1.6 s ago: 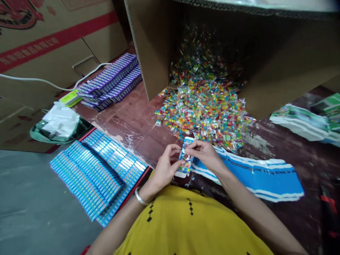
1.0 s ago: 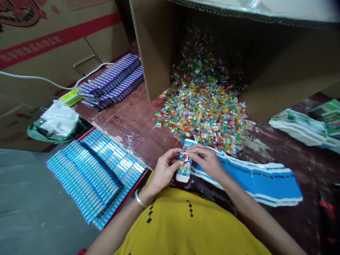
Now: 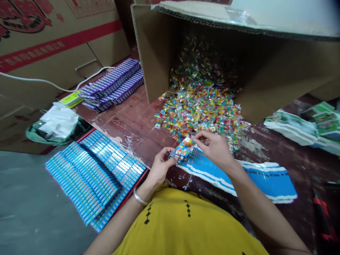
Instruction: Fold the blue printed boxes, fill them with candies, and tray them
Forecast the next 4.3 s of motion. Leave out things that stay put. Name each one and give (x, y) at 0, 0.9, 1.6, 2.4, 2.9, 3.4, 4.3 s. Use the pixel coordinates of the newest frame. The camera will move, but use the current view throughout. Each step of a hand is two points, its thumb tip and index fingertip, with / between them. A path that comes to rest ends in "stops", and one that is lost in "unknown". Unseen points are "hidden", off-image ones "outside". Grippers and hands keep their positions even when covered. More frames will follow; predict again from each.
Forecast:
small blue printed box: (182, 152) (186, 158) (186, 156) (133, 125) (132, 129) stops
left hand: (179, 157)/(177, 153) (188, 160)/(181, 149) (186, 162)/(181, 147) (132, 128)/(138, 123) (178, 158)/(176, 138) (182, 164)/(182, 144) (189, 159)/(189, 142)
right hand: (194, 140)/(194, 142) (189, 149)/(191, 149) (184, 147)/(188, 149) (196, 147)/(193, 142) (195, 141)/(193, 141) (189, 142)/(188, 140) (189, 153)/(183, 144)

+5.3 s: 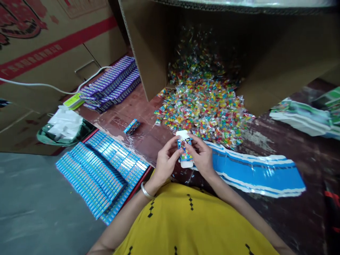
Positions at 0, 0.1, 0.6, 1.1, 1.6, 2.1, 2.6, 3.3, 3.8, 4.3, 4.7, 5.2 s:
small blue printed box: (185, 149) (185, 153) (183, 157) (180, 158) (179, 155) (170, 144) (178, 147) (174, 144) (176, 153) (176, 152) (177, 151) (172, 148)
left hand: (183, 150)/(180, 138) (184, 152)/(183, 141) (182, 153)/(175, 144) (181, 157)/(179, 142) (176, 152)/(170, 149) (171, 151)/(170, 144) (178, 152)/(179, 144) (177, 151)/(168, 136) (180, 157)/(174, 145) (178, 154)/(169, 142) (179, 155)/(174, 138) (174, 150)/(169, 140)
right hand: (187, 145)/(187, 137) (187, 146)/(187, 141) (183, 146)/(186, 146) (182, 144)/(186, 148) (190, 136)/(189, 136) (196, 122)/(194, 123) (178, 133)/(177, 136) (179, 144)/(179, 135) (180, 144)/(181, 146) (176, 142)/(180, 141) (177, 140)/(181, 141) (174, 160)/(172, 138)

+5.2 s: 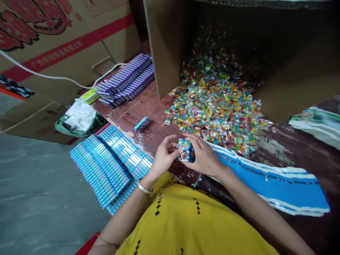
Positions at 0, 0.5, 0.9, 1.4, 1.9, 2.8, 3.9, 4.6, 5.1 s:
small blue printed box: (184, 149) (146, 123) (146, 124) stops
small blue printed box: hidden hidden (197, 152) (197, 150) (194, 149) (194, 151) (191, 160) (186, 156) (174, 144)
left hand: (185, 151)/(179, 140) (147, 126)/(144, 124) (163, 133)/(157, 120) (194, 162)/(192, 141) (200, 159)/(201, 145) (193, 155)/(186, 138) (193, 159)/(185, 145) (184, 151)/(178, 145) (174, 149)/(174, 144)
right hand: (184, 161)/(183, 139) (192, 151)/(197, 130) (210, 142)/(206, 141) (203, 141)/(200, 138) (202, 150)/(197, 143) (198, 147)/(198, 139) (193, 147)/(196, 147) (188, 169)/(182, 142) (190, 118)/(190, 118)

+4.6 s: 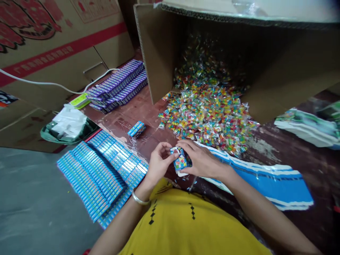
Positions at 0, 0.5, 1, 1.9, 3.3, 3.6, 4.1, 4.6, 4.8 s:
small blue printed box: (180, 160) (168, 148) (178, 147) (181, 156) (147, 134) (144, 130) (141, 132) stops
clear candy packet: hidden (184, 120) (183, 137) hidden hidden hidden hidden hidden hidden
left hand: (178, 155)/(172, 149) (169, 154)/(168, 148) (178, 155)/(176, 149) (182, 157)/(172, 144) (150, 137)/(146, 137) (143, 132)/(138, 130) (187, 165)/(181, 149) (198, 167)/(189, 145) (198, 162)/(193, 145)
right hand: (183, 173)/(176, 146) (183, 121)/(183, 122) (187, 131)/(185, 133) (182, 146)/(186, 143) (183, 156)/(183, 133) (194, 152)/(194, 134) (198, 142)/(197, 144) (197, 142)/(199, 144) (197, 145)/(194, 142)

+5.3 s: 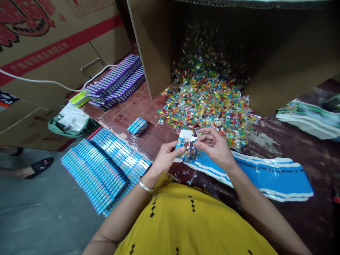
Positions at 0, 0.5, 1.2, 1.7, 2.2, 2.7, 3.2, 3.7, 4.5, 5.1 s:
small blue printed box: (186, 145) (189, 148) (184, 156) (185, 156) (173, 156) (157, 150) (167, 143) (177, 144) (184, 151) (177, 150)
clear candy packet: hidden hidden hidden hidden hidden (160, 111) (173, 131) hidden hidden hidden
left hand: (188, 151)/(191, 148) (187, 150)/(183, 135) (184, 151)/(177, 144) (184, 153)/(183, 139) (174, 150)/(168, 146) (157, 156)/(157, 153) (168, 151)/(168, 145) (179, 150)/(172, 135) (183, 153)/(176, 140) (177, 149)/(173, 139)
right hand: (192, 146)/(194, 142) (191, 144)/(192, 135) (185, 144)/(189, 144) (186, 142)/(189, 146) (177, 164)/(171, 138) (161, 121)/(160, 119) (174, 130)/(175, 130) (181, 141)/(178, 135) (182, 141)/(185, 141) (177, 163)/(175, 137)

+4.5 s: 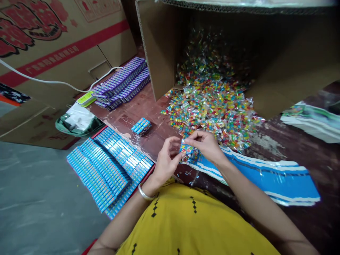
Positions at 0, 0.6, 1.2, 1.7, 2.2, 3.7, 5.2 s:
small blue printed box: (187, 151) (180, 149) (146, 128) (149, 129) stops
small blue printed box: hidden hidden hidden (196, 150) (196, 150) (192, 150) (190, 160)
left hand: (186, 153)/(180, 140) (180, 149)/(176, 139) (147, 131)/(144, 129) (162, 137)/(153, 126) (193, 161)/(189, 142) (193, 154)/(187, 138) (189, 156)/(189, 145)
right hand: (185, 141)/(188, 142) (180, 163)/(178, 137) (188, 149)/(189, 130) (206, 141)/(204, 136) (199, 139)/(198, 138) (195, 146)/(195, 137) (191, 146)/(195, 151)

